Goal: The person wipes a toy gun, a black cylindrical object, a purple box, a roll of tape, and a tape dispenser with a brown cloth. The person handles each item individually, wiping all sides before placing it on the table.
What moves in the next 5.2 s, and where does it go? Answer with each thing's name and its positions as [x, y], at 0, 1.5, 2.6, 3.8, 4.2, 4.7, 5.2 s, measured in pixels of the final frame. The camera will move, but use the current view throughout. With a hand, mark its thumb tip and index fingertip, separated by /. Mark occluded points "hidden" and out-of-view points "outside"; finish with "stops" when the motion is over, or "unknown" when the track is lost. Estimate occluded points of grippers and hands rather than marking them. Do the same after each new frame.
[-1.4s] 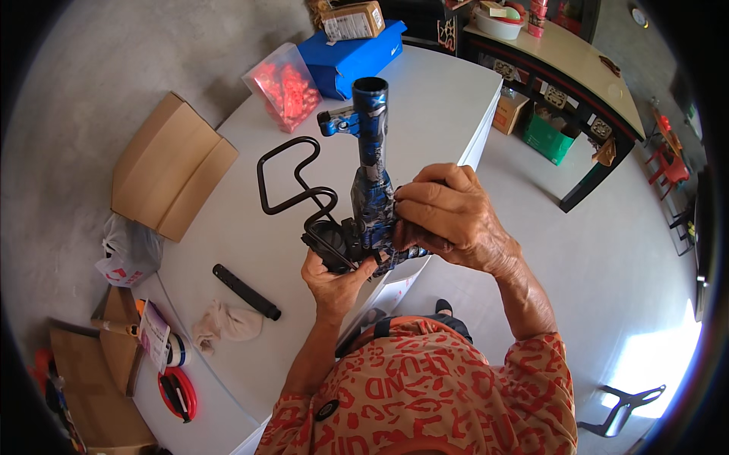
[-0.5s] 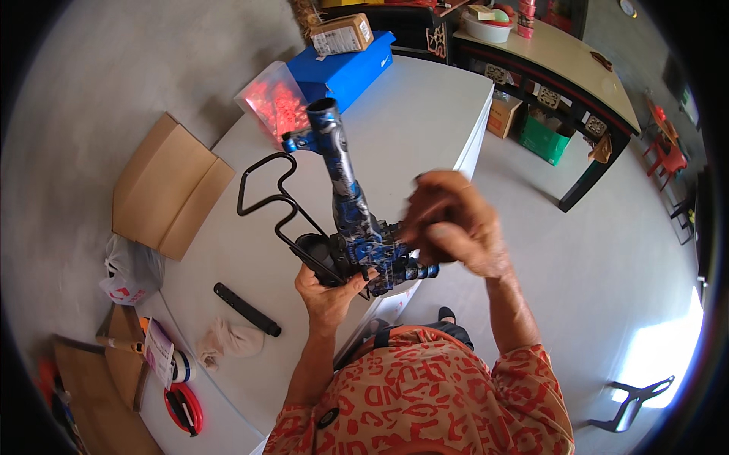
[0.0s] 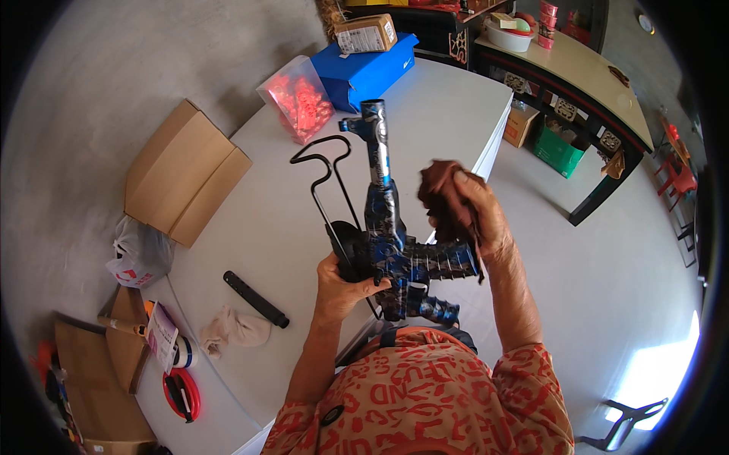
blue camouflage toy gun: [387, 241] [345, 224] [248, 233] [267, 183] [210, 122] [175, 116] [172, 124]
brown cloth: [447, 202] [433, 306] [369, 255] stops
left hand: [382, 281]/[370, 247] [343, 248]/[339, 232] [257, 242]/[255, 246] [288, 204]/[279, 208] [282, 219]/[281, 217] [306, 256]/[304, 254] [308, 258]/[307, 255]
right hand: [459, 172]/[431, 182] [423, 291]/[412, 283] [361, 245]/[348, 220] [331, 220]/[303, 210] [258, 152]/[226, 127] [207, 126]/[180, 112] [199, 131]/[176, 110]

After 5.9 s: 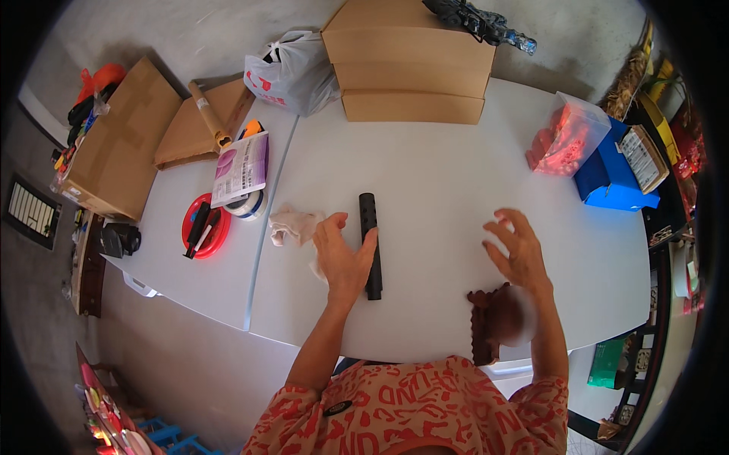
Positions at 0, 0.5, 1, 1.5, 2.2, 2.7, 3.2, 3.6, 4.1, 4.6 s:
brown cloth: [492, 321] [484, 319] [472, 265] [479, 248] [492, 264] [491, 287] [511, 300] [482, 315] [465, 276] [464, 274]
black perforated tube: [370, 245] [401, 243] [452, 275] [449, 271] [458, 290] [454, 314] [449, 297] [445, 309] [440, 283] [440, 289]
left hand: [376, 235]/[348, 216] [409, 234]/[399, 217] [447, 266]/[459, 246] [450, 255]/[463, 234] [461, 268]/[477, 252] [468, 301]/[471, 300] [454, 304]/[460, 296] [454, 322]/[461, 297] [440, 264]/[460, 252] [438, 259]/[466, 250]
right hand: [490, 246]/[492, 226] [499, 287]/[502, 274] [448, 276]/[454, 251] [463, 266]/[493, 231] [482, 271]/[506, 244] [486, 287]/[494, 263] [540, 284]/[524, 255] [512, 281]/[486, 284] [445, 277]/[472, 250] [448, 274]/[481, 246]

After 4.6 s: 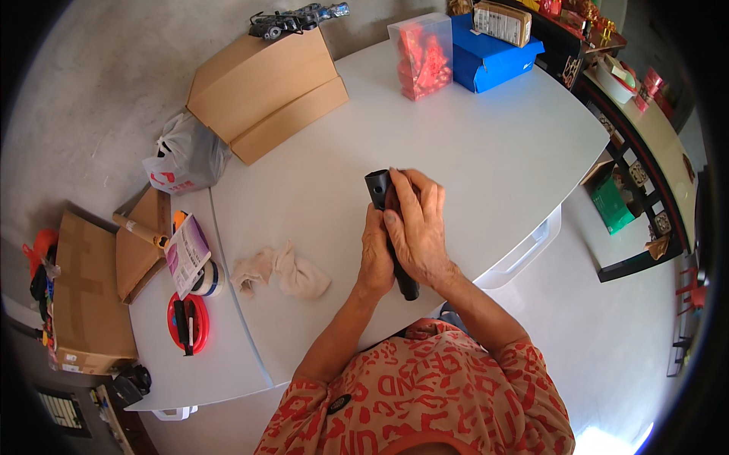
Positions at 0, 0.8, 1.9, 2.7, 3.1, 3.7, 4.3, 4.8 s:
brown cloth: [393, 201] [407, 274] [416, 210] [429, 198] [459, 215] [486, 245] [417, 265] [476, 213]
black perforated tube: [392, 233] [361, 214] [408, 246] [420, 250] [424, 237] [439, 241] [403, 236] [467, 257]
left hand: [371, 210]/[394, 192] [326, 190]/[361, 192] [393, 210]/[412, 206] [421, 220]/[426, 203] [414, 245]/[421, 223] [425, 254]/[435, 227] [389, 210]/[402, 195] [455, 215]/[459, 196]
right hand: [387, 216]/[395, 174] [395, 280]/[397, 247] [415, 229]/[427, 190] [433, 181]/[428, 178] [480, 187]/[452, 185] [523, 213]/[483, 213] [424, 276]/[427, 248] [477, 222]/[478, 200]

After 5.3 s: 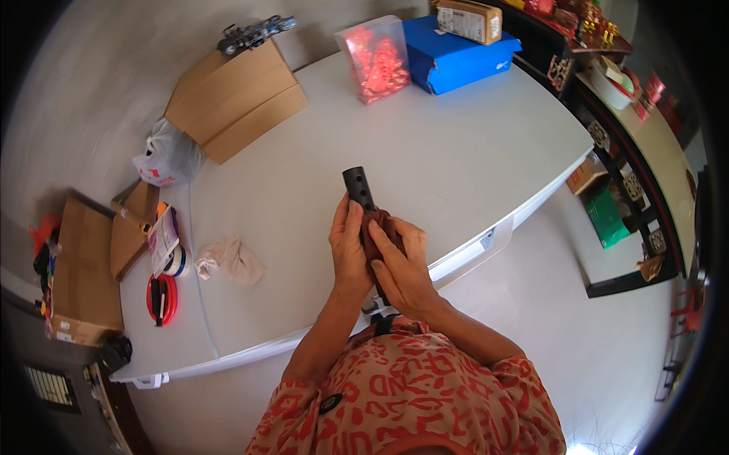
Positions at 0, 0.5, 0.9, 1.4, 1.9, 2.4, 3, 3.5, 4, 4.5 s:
brown cloth: [379, 233] [377, 188] [358, 241] [378, 292] [354, 288] [337, 260] [335, 253] [307, 195] [292, 244] [305, 254]
black perforated tube: [367, 227] [389, 242] [349, 220] [326, 208] [333, 212] [339, 212] [339, 226] [350, 249] [300, 219] [290, 220]
left hand: [351, 204]/[363, 192] [361, 210]/[382, 190] [307, 197]/[332, 197] [266, 187]/[294, 186] [281, 191]/[292, 186] [284, 194]/[304, 177] [280, 196]/[307, 179] [300, 217]/[325, 197] [246, 205]/[260, 190] [232, 208]/[247, 196]
right hand: [378, 262]/[372, 228] [385, 204]/[382, 170] [355, 249]/[354, 227] [374, 280]/[371, 267] [341, 281]/[340, 254] [335, 266]/[340, 229] [332, 254]/[333, 225] [306, 204]/[311, 171] [293, 258]/[292, 221] [302, 245]/[287, 205]

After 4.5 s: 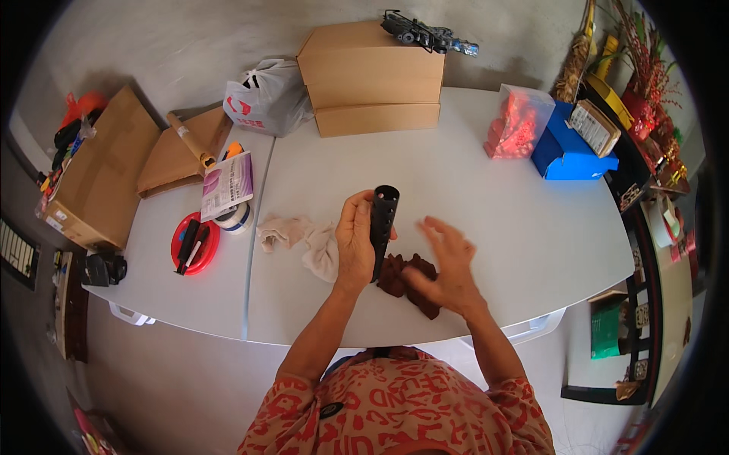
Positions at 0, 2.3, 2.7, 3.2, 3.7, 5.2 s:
brown cloth: [408, 281] [408, 281] [400, 277] [385, 262] [322, 215] [307, 231]
black perforated tube: [380, 231] [385, 37] stops
pale pink-white rag: [305, 242] [305, 242] [299, 241] [285, 228] [300, 270] [157, 276]
left hand: [362, 202]/[379, 196] [380, 267]/[377, 259] [330, 268]/[325, 257] [305, 250]/[300, 240] [317, 297]/[311, 283] [197, 206]/[185, 195]
right hand: [410, 268]/[418, 226] [403, 214]/[395, 200] [396, 292]/[384, 278] [385, 274]/[373, 262] [323, 221]/[316, 205] [318, 238]/[306, 224]

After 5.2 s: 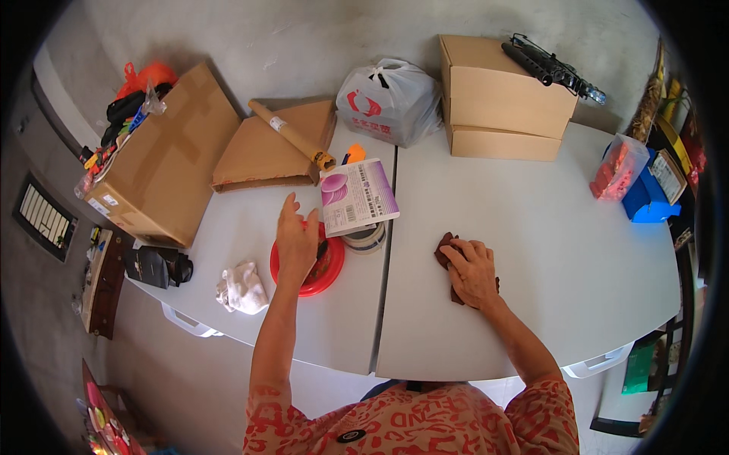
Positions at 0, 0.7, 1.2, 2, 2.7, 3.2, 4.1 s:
brown cloth: [453, 259] [458, 258] [532, 258] [536, 264] [509, 256] [514, 319] [506, 298]
purple and white box: [358, 197] [361, 204] [471, 268] [514, 291] [511, 290] [519, 287] [520, 284]
left hand: [314, 214]/[294, 197] [343, 207]/[342, 203] [453, 278]/[452, 250] [496, 295]/[497, 279] [497, 297]/[498, 270] [495, 271]/[507, 270] [482, 260]/[503, 263]
right hand: [454, 266]/[447, 250] [459, 260]/[456, 243] [536, 255]/[539, 240] [528, 260]/[528, 244] [496, 241]/[493, 232] [502, 315]/[502, 293] [492, 283]/[487, 268]

